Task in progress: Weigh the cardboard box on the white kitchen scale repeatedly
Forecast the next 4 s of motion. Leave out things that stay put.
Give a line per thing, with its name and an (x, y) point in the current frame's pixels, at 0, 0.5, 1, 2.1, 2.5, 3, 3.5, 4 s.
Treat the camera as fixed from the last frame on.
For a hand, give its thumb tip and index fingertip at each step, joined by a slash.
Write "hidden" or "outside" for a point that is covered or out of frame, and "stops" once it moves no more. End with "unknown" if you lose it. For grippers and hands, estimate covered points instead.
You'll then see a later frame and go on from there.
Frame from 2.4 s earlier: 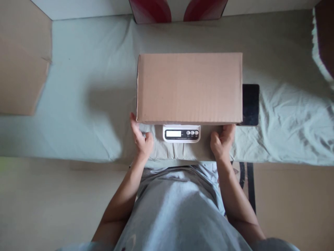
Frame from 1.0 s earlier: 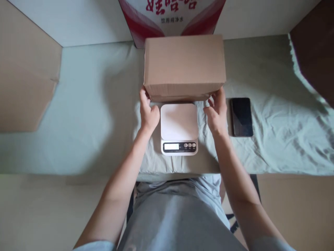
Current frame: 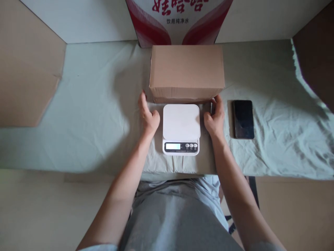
small brown cardboard box: (187, 73) (192, 65) (191, 99) (190, 105) (190, 105) (207, 60) (182, 73) (182, 75)
left hand: (154, 112)/(145, 92) (157, 110)/(153, 89) (152, 147)/(147, 126) (144, 139)/(138, 121) (141, 142)/(132, 126) (157, 123)/(140, 98) (154, 109)/(146, 89) (152, 113)/(142, 94)
right hand: (204, 112)/(214, 93) (206, 110)/(214, 89) (210, 150)/(220, 131) (210, 144)/(211, 139) unknown

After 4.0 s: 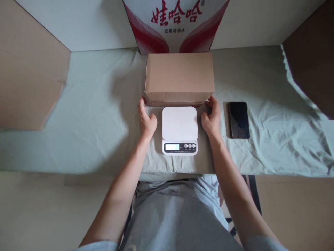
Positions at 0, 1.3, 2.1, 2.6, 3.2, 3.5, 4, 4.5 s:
small brown cardboard box: (180, 79) (190, 100) (187, 108) (187, 108) (187, 108) (191, 98) (185, 72) (183, 78)
left hand: (152, 115)/(142, 97) (153, 148)/(145, 129) (145, 143)/(135, 123) unknown
right hand: (203, 112)/(209, 96) (208, 144)/(216, 128) (209, 143)/(214, 131) (206, 145)/(208, 135) (213, 146)/(222, 132) (214, 144)/(222, 123) (203, 107)/(213, 85) (202, 113)/(211, 93)

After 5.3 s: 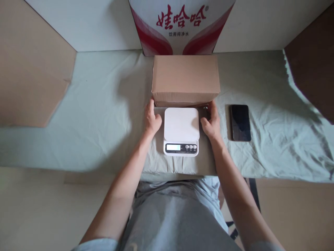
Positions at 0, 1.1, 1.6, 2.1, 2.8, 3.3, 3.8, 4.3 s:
small brown cardboard box: (186, 80) (187, 109) (188, 110) (188, 110) (199, 69) (187, 80) stops
left hand: (156, 116)/(152, 98) (152, 151)/(147, 133) (148, 144)/(143, 129) (149, 143)/(149, 135) (159, 119)/(145, 89) (160, 106)/(153, 88) (150, 111)/(141, 96) (158, 112)/(150, 94)
right hand: (200, 119)/(208, 98) (206, 153)/(215, 136) (212, 145)/(215, 135) (210, 145)/(211, 137) (220, 123)/(234, 98) (206, 110)/(212, 92) (206, 113)/(219, 96) (204, 116)/(208, 98)

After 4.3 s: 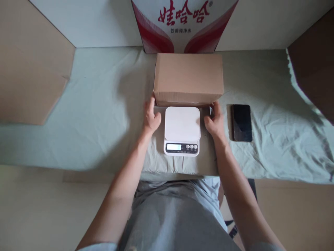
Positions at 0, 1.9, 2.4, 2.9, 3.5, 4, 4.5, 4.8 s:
small brown cardboard box: (188, 79) (191, 111) (191, 111) (199, 70) (189, 79) (189, 79) (189, 78) (202, 59)
right hand: (205, 116)/(210, 98) (210, 145)/(211, 146) (226, 148)/(239, 131) (218, 118)/(232, 94) (208, 112)/(215, 92) (209, 114)/(225, 97) (201, 116)/(210, 97) (212, 120)/(225, 92)

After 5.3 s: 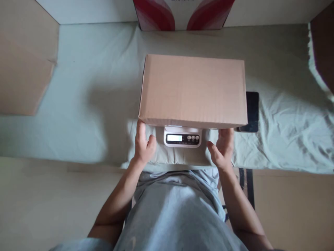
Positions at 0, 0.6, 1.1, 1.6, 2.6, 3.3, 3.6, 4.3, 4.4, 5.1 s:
small brown cardboard box: (194, 91) (193, 94) (193, 94) (193, 90) (190, 57) (190, 57) (191, 57) (196, 91) (193, 93) (193, 95)
left hand: (151, 135)/(148, 119) (144, 128)/(135, 108) (143, 127)/(141, 113) (144, 129)/(138, 103) (141, 84)/(134, 69) (152, 88)/(146, 72) (155, 88)/(152, 75) (152, 137)/(146, 114) (152, 138)/(146, 116) (138, 122)/(126, 109)
right hand: (208, 143)/(222, 123) (213, 135)/(228, 119) (211, 136)/(217, 125) (224, 138)/(235, 112) (225, 93)/(239, 76) (218, 97)/(222, 78) (216, 97)/(216, 77) (222, 142)/(225, 124) (220, 142)/(222, 125) (214, 133)/(218, 130)

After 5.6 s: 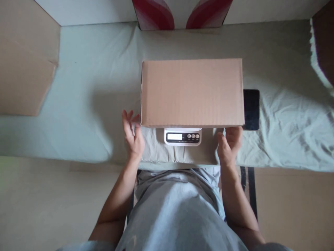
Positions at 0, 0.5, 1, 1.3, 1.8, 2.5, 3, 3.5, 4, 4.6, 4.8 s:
small brown cardboard box: (192, 93) (216, 34) (190, 59) (189, 59) (189, 59) (210, 38) (189, 93) (188, 91) (188, 91) (188, 90) (192, 84)
left hand: (137, 125)/(123, 110) (144, 102)/(136, 73) (154, 84)/(153, 72) (148, 90)/(141, 78) (151, 94)/(142, 81) (155, 116)/(142, 91) (154, 140)/(145, 122) (145, 129)/(132, 107) (147, 128)/(149, 124) (145, 135)/(139, 119) (154, 132)/(143, 108)
right hand: (219, 133)/(227, 122) (240, 111)/(258, 76) (212, 97)/(218, 76) (214, 98)/(227, 80) (209, 102)/(222, 82) (221, 121)/(240, 91) (208, 143)/(217, 126) (216, 131)/(229, 114) (213, 132)/(213, 132) (220, 136)/(234, 118) (226, 134)/(244, 107)

